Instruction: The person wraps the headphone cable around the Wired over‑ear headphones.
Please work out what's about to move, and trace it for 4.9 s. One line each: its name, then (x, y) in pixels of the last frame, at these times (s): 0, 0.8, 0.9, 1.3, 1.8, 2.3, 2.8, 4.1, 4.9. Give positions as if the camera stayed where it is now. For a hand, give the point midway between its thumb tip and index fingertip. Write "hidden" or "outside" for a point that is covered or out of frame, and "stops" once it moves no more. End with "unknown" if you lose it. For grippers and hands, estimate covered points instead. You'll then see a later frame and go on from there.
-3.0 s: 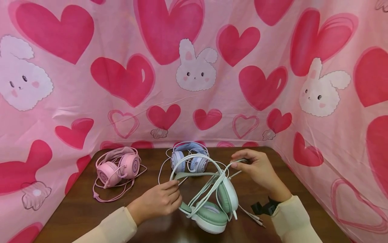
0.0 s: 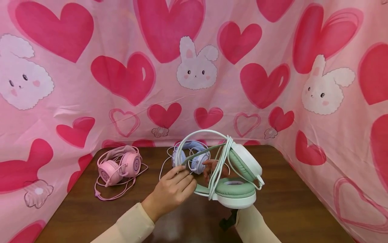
mint green wired headphones: (222, 170) (216, 153) (216, 152) (213, 147) (210, 143) (207, 142) (207, 148) (211, 187) (216, 192)
left hand: (193, 183) (192, 169) (192, 167) (189, 164) (189, 160) (187, 156) (185, 160) (184, 187) (186, 191)
right hand: (209, 166) (198, 184) (197, 185) (194, 184) (192, 187) (194, 195) (201, 192) (225, 176) (227, 173)

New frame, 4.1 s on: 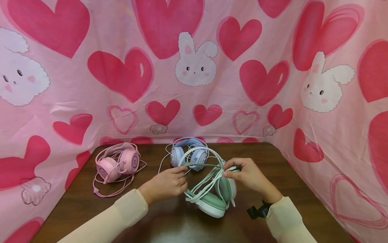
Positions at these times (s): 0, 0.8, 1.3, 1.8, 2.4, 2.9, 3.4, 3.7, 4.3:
mint green wired headphones: (210, 184) (214, 189) (215, 192) (217, 194) (218, 195) (219, 196) (224, 195) (228, 194) (244, 185)
left hand: (183, 184) (185, 188) (185, 191) (186, 191) (186, 190) (189, 189) (192, 187) (187, 181) (172, 161)
right hand: (224, 174) (226, 170) (226, 167) (227, 171) (227, 173) (229, 173) (234, 174) (239, 175) (259, 172)

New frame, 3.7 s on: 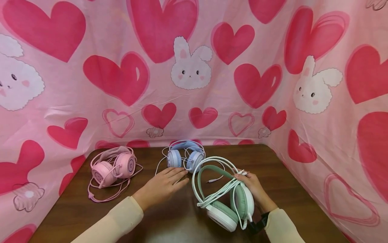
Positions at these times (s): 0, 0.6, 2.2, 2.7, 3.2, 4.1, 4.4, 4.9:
mint green wired headphones: (224, 195) (244, 185) (254, 160) (252, 159) (251, 159) (249, 159) (253, 160) (253, 160)
left hand: (183, 183) (169, 164) (171, 152) (172, 155) (171, 156) (166, 157) (166, 154) (163, 145)
right hand: (235, 176) (255, 173) (265, 156) (261, 156) (263, 154) (266, 146) (251, 141) (209, 144)

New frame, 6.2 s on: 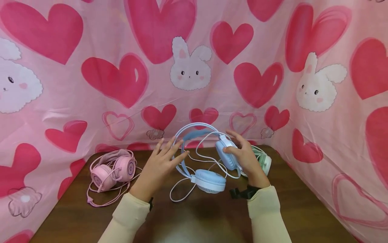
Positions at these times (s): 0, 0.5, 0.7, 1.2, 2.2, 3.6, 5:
light blue wired headphones: (207, 160) (212, 167) (213, 168) (211, 163) (220, 168) (225, 169) (190, 136)
left hand: (180, 160) (190, 176) (189, 179) (181, 169) (186, 174) (188, 173) (168, 158)
right hand: (225, 140) (227, 145) (227, 148) (232, 146) (246, 144) unknown

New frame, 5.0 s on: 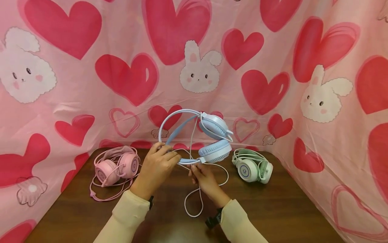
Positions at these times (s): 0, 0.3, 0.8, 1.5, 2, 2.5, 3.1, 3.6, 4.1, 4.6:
light blue wired headphones: (198, 138) (195, 137) (191, 136) (184, 134) (186, 139) (187, 149) (191, 166) (191, 172) (196, 179) (200, 188)
left hand: (177, 158) (175, 156) (172, 154) (168, 152) (167, 157) (165, 164) (165, 175) (165, 182) (167, 187) (169, 192)
right hand: (190, 170) (188, 172) (189, 182) (187, 196) (196, 203) (212, 196) (226, 180) (229, 169) (231, 161) (232, 160)

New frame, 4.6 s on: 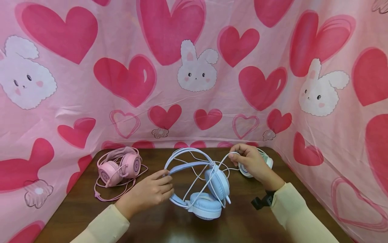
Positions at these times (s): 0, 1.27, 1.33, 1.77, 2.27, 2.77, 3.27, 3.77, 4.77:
light blue wired headphones: (199, 185) (205, 192) (206, 193) (209, 195) (216, 189) (215, 175) (214, 157) (208, 145) (201, 132)
left hand: (170, 190) (171, 196) (172, 196) (175, 196) (182, 193) (184, 183) (185, 172) (185, 163) (181, 150)
right hand: (231, 157) (230, 158) (230, 158) (227, 156) (220, 155) (209, 159) (200, 166) (195, 173) (193, 178)

